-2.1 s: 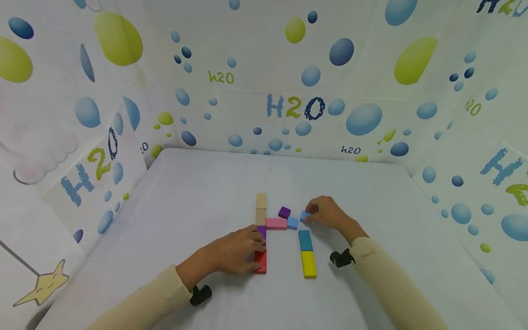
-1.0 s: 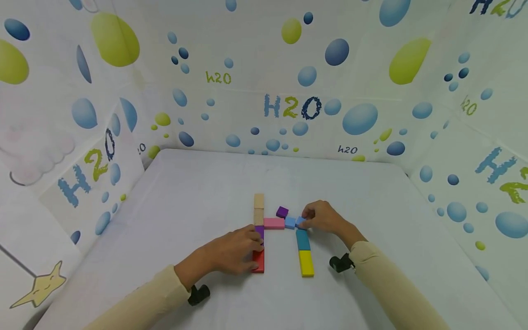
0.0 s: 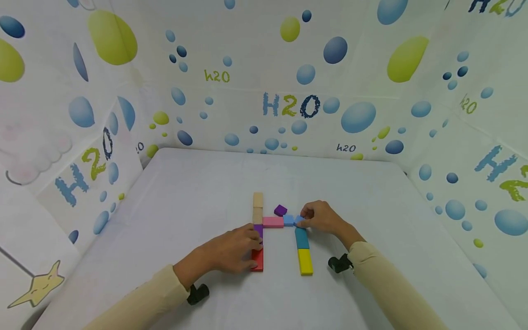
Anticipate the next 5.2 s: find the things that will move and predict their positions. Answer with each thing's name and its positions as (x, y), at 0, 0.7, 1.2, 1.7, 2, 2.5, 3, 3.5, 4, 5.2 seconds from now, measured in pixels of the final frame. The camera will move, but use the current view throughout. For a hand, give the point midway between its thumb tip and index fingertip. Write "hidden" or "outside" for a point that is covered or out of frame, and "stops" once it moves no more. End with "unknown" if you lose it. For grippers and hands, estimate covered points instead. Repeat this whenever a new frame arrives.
right hand: (293, 222) (293, 222) (291, 242) (292, 242) (295, 243) (296, 243) (295, 245) (289, 231) (271, 224) (271, 219)

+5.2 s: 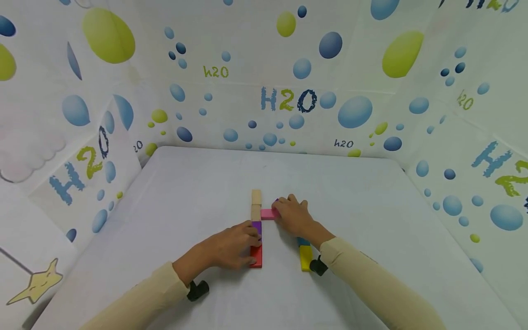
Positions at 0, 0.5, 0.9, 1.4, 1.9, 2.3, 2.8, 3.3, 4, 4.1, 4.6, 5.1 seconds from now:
right hand: (268, 214) (267, 214) (273, 214) (281, 234) (289, 245) (289, 246) (290, 246) (285, 233) (281, 218) stops

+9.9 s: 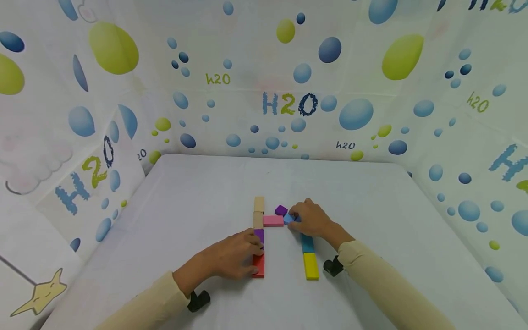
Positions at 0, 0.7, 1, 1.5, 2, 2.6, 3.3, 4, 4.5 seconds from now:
small dark purple block: (281, 210) (281, 210) (281, 210) (281, 210) (281, 210) (281, 210) (304, 208) (318, 224) (314, 226)
right hand: (282, 219) (292, 220) (292, 220) (291, 218) (286, 206) (274, 207) (297, 206) (309, 220) (307, 223)

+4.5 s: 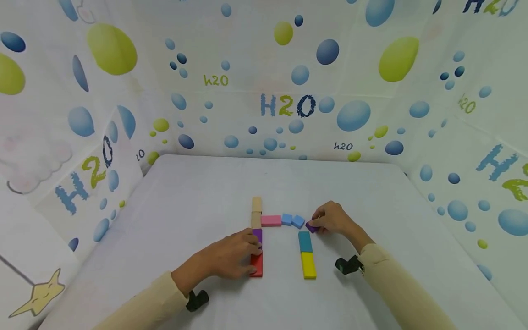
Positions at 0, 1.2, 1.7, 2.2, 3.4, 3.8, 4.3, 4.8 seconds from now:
left hand: (252, 262) (252, 262) (252, 262) (252, 262) (252, 261) (256, 229) (261, 219) (261, 222)
right hand: (304, 223) (303, 222) (303, 223) (290, 239) (289, 244) (295, 221) (287, 221) (284, 222)

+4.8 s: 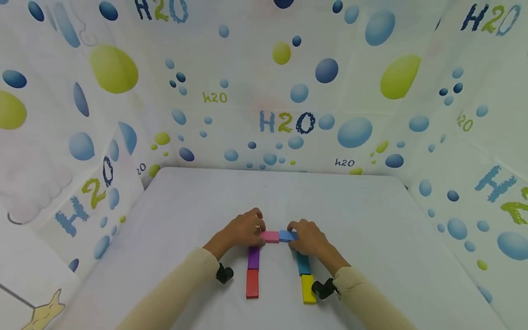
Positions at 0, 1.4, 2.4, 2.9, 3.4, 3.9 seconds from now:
right hand: (282, 237) (281, 235) (287, 236) (297, 234) (299, 238) (298, 238)

